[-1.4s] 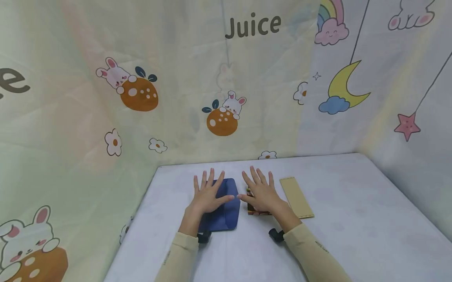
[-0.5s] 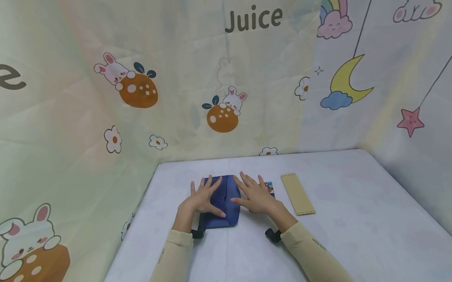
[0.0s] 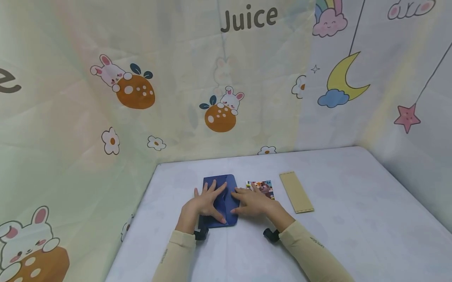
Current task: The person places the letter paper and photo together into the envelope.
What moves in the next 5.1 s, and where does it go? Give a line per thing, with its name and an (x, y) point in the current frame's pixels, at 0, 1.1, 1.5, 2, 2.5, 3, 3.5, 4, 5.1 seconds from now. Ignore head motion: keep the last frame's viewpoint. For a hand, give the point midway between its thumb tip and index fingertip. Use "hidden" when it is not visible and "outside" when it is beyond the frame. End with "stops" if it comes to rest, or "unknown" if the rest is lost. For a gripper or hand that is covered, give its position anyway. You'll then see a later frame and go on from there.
left hand: (227, 202) (230, 210) (228, 212) (228, 203) (228, 207) (224, 208) stops

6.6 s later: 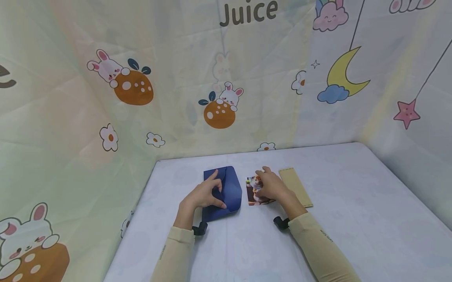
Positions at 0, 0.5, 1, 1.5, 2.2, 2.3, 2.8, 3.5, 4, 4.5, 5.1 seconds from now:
colorful hamster photo: (260, 190) (257, 184) (256, 176) (252, 170) (249, 170) (247, 170) (243, 172) (240, 180) (239, 183) (235, 185) (232, 188)
right hand: (258, 183) (259, 179) (259, 171) (258, 166) (253, 166) (252, 166) (251, 169) (247, 175) (245, 178) (242, 182) (238, 186)

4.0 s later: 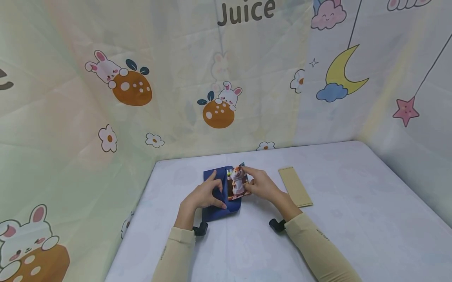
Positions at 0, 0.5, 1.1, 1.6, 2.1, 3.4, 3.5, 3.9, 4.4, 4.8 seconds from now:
colorful hamster photo: (238, 183) (235, 185) (232, 188) (230, 189) (228, 192) (225, 195) stops
right hand: (244, 177) (242, 181) (238, 186) (235, 189) (234, 194) (231, 205) (231, 206) (232, 208) stops

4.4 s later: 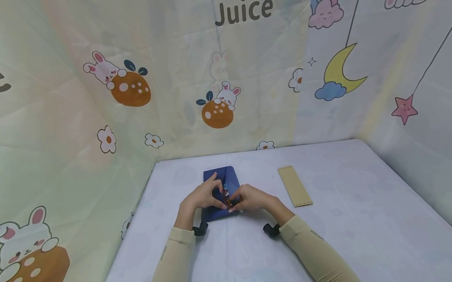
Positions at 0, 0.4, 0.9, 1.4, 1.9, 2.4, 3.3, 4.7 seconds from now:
right hand: (231, 210) (232, 209) (232, 210) (232, 208) (234, 199) (231, 201) (228, 205) (240, 183)

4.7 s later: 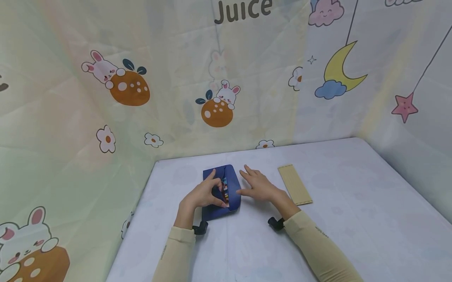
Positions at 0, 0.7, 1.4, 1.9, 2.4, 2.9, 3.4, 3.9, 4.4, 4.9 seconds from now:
folded tan letter paper: (295, 184) (295, 184) (295, 184) (295, 184) (295, 184) (295, 184) (292, 184) (292, 183) (289, 185) (284, 183)
right hand: (240, 182) (256, 172) (262, 171) (270, 170) (275, 170) (283, 174) (284, 173) (286, 165) (287, 169) (283, 169)

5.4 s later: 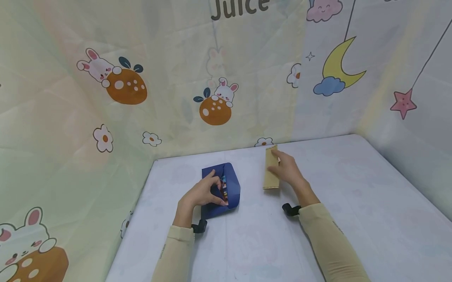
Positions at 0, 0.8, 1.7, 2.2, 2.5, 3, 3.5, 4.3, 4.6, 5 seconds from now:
folded tan letter paper: (272, 168) (249, 166) (236, 173) (232, 179) (231, 182) (230, 184) (230, 185) stops
right hand: (273, 159) (252, 163) (241, 173) (237, 179) (235, 181) (233, 184) (233, 186) (231, 189) stops

